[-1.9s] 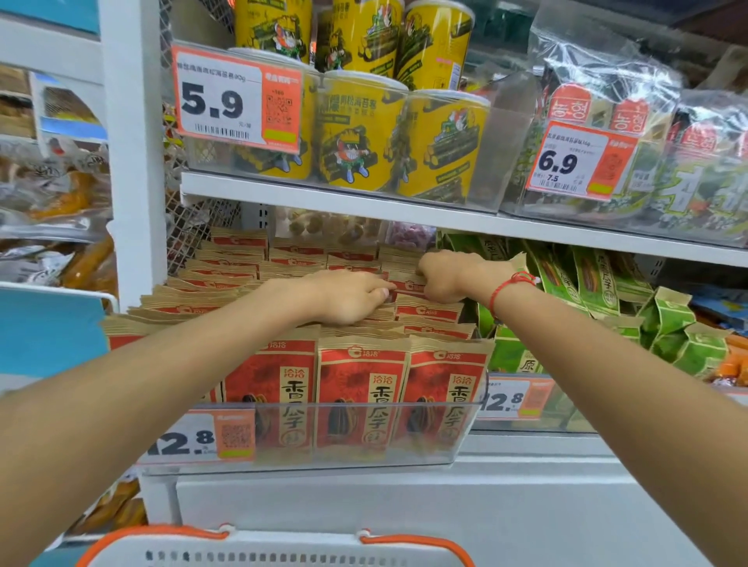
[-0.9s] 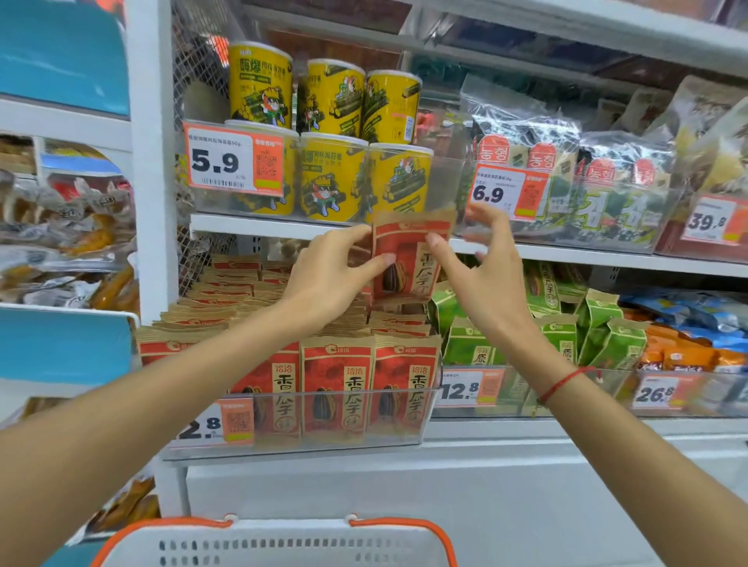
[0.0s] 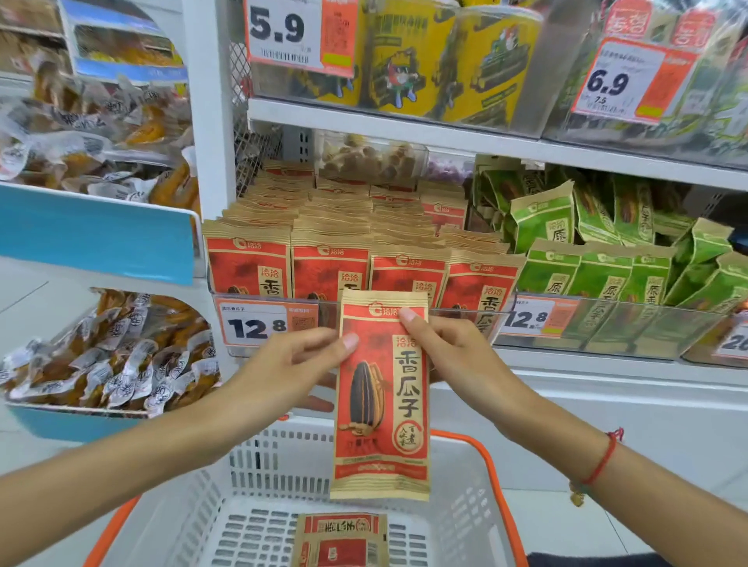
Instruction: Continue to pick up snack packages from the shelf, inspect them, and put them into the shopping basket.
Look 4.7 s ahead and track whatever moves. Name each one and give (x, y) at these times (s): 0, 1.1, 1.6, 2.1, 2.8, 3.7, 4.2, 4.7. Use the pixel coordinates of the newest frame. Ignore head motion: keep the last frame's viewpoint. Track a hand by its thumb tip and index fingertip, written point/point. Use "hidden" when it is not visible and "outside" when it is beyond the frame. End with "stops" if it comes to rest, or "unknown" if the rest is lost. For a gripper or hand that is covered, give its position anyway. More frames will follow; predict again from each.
red sunflower seed packet: (382, 395) (364, 371) (363, 366) (366, 398) (376, 385) (349, 365) (354, 360) (387, 369)
left hand: (359, 336)/(379, 340) (342, 334)/(354, 323) (346, 356)/(315, 327) (380, 366)/(401, 351) (359, 355)/(381, 341) (329, 338)/(347, 327) (340, 336)/(353, 314) (355, 337)/(375, 318)
right hand: (402, 310)/(390, 353) (368, 430)/(364, 358) (385, 363)/(355, 358) (342, 425)/(356, 310) (401, 319)/(424, 361) (372, 402)/(378, 303) (371, 390)/(380, 329) (378, 405)/(378, 352)

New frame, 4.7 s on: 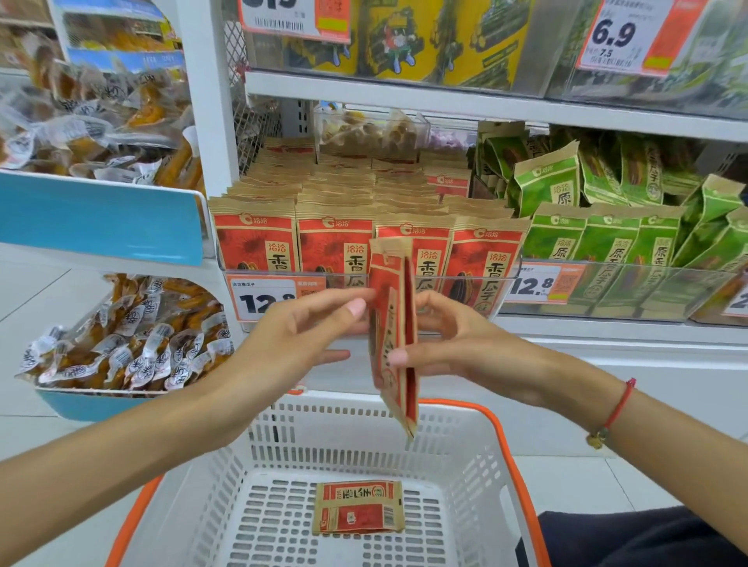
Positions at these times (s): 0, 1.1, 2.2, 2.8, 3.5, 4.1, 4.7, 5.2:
red sunflower seed packet: (395, 333) (523, 76) (485, 146) (467, 199) (473, 210) hidden hidden hidden
red sunflower seed packet: hidden hidden hidden (462, 173) (452, 189) (470, 187) (482, 118) (423, 270)
left hand: (362, 302)/(381, 284) (484, 86)/(489, 33) (465, 154)/(459, 140) (454, 181)/(459, 187) (445, 170)/(433, 160) (462, 160)/(466, 158) (463, 134)/(455, 77) (405, 274)/(407, 248)
right hand: (387, 367)/(386, 319) (567, 50)/(578, 12) (514, 112)/(521, 111) (492, 174)/(458, 181) (461, 192)/(450, 197) (498, 176)/(492, 160) (524, 106)/(523, 90) (453, 220)/(436, 218)

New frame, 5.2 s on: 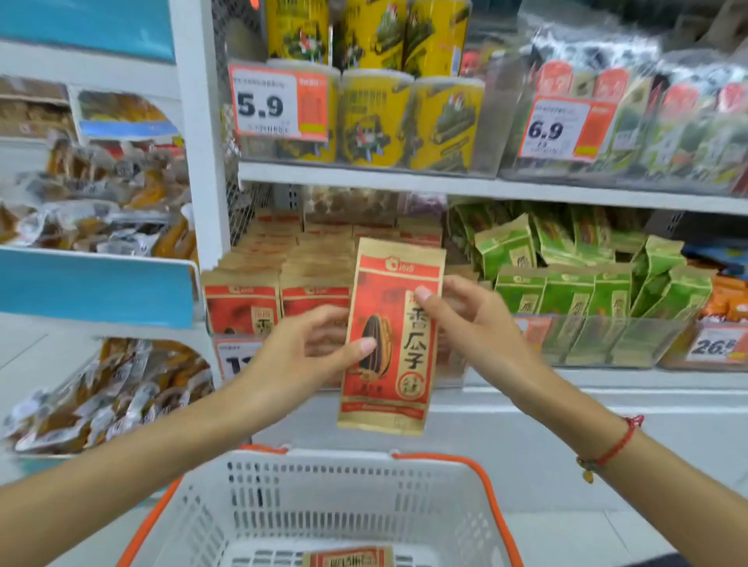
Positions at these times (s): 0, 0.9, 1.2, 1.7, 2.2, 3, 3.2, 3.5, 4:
red sunflower seed packet: (392, 336) (358, 413) (369, 416) (369, 423) (358, 397) (359, 399) (361, 394) (364, 419) (363, 416)
left hand: (374, 341)/(376, 316) (342, 417)/(343, 399) (352, 423)/(352, 408) (355, 422)/(360, 400) (336, 398)/(321, 380) (346, 384)/(362, 360) (339, 381)/(355, 366) (340, 387)/(365, 380) (334, 387)/(355, 372)
right hand: (417, 290)/(403, 287) (359, 469)/(365, 378) (368, 408)/(361, 401) (392, 359)/(375, 407) (359, 413)/(345, 367) (337, 452)/(368, 342) (348, 407)/(392, 362) (386, 348)/(411, 393) (374, 367)/(393, 368)

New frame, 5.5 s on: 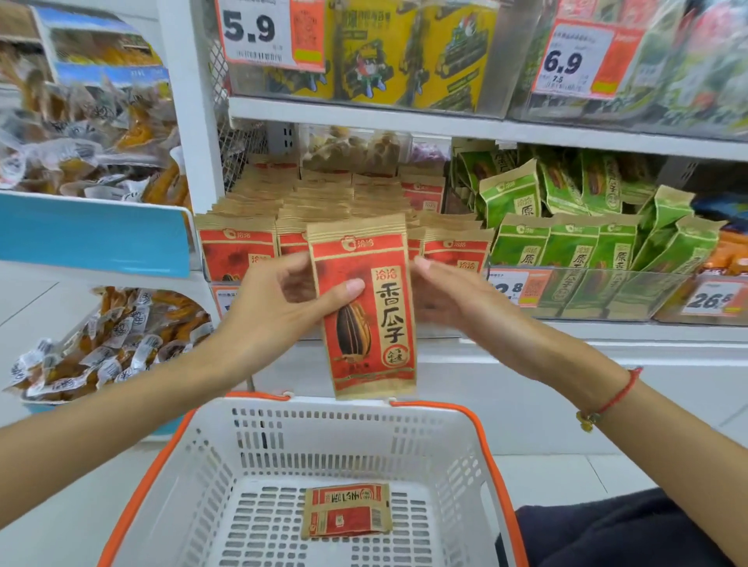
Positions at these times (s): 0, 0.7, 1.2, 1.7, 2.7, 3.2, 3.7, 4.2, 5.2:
red sunflower seed packet: (363, 307) (469, 123) (444, 192) (438, 213) (434, 215) hidden hidden hidden hidden
red sunflower seed packet: (422, 194) (422, 194) (422, 194) (422, 194) (428, 191) (431, 195) (446, 176) (414, 133) (369, 363)
left hand: (361, 287)/(364, 259) (455, 111)/(468, 84) (434, 184)/(431, 179) (431, 200)/(422, 206) (412, 181)/(405, 169) (423, 161)/(423, 162) (429, 144)/(442, 101) (393, 152)/(389, 118) (357, 338)/(373, 332)
right hand: (407, 268)/(374, 272) (483, 116)/(486, 82) (466, 176)/(463, 167) (452, 191)/(446, 192) (437, 197)/(428, 201) (449, 185)/(445, 188) (469, 156)/(462, 138) (443, 125)/(440, 91) (396, 266)/(389, 319)

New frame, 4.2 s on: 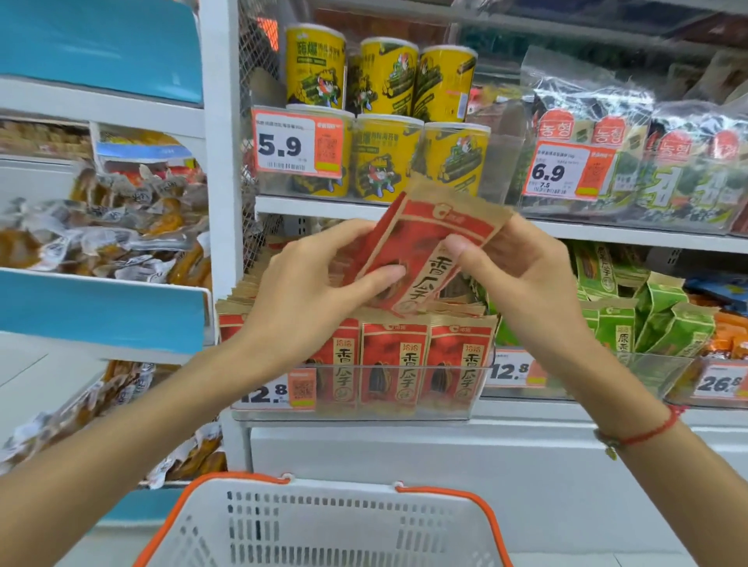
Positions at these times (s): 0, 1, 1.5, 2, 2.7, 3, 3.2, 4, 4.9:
red sunflower seed packet: (423, 248) (376, 460) (367, 418) (365, 406) (363, 415) (347, 446) (362, 454) (372, 429) (358, 407)
left hand: (405, 264)/(401, 229) (367, 429)/(383, 421) (352, 398)/(364, 382) (346, 389)/(359, 371) (344, 394)/(350, 380) (339, 410)/(351, 408) (340, 392)/(370, 411) (372, 432)/(379, 399) (350, 415)/(362, 382)
right hand: (449, 242)/(445, 216) (405, 353)/(397, 403) (372, 435)/(370, 386) (385, 458)/(371, 402) (382, 420)/(363, 392) (367, 446)/(349, 375) (363, 443)/(354, 380) (393, 368)/(411, 408) (382, 444)/(384, 348)

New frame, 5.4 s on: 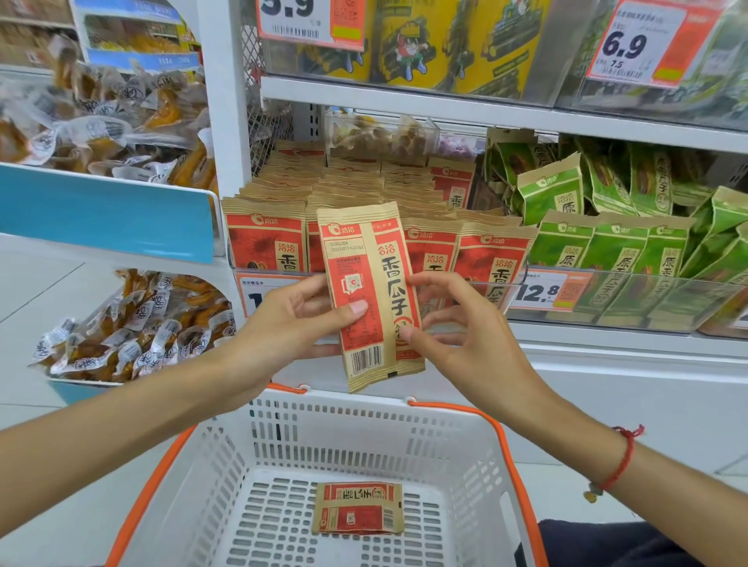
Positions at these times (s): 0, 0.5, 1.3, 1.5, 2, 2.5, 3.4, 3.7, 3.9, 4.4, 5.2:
red sunflower seed packet: (370, 296) (407, 292) (503, 125) (503, 149) (481, 172) (468, 198) (462, 211) hidden hidden hidden hidden
red sunflower seed packet: (451, 185) (451, 185) (451, 185) (451, 185) hidden hidden (452, 193) (459, 189) (469, 191) (493, 137) (399, 222)
left hand: (366, 304)/(376, 271) (390, 296)/(398, 261) (480, 149)/(460, 119) (483, 168)/(467, 146) (471, 153)/(456, 162) (469, 172)/(467, 171) (440, 167)/(429, 163) (452, 155)/(449, 158) (452, 162)/(452, 162) (474, 105)/(470, 65) (387, 226)/(395, 213)
right hand: (397, 328)/(402, 277) (409, 312)/(379, 282) (531, 134)/(543, 97) (519, 150)/(528, 127) (505, 149)/(510, 139) (488, 173)/(473, 175) (470, 196)/(467, 200) (476, 190)/(475, 193) (495, 182)/(491, 175) (504, 114)/(510, 112) (396, 274)/(421, 204)

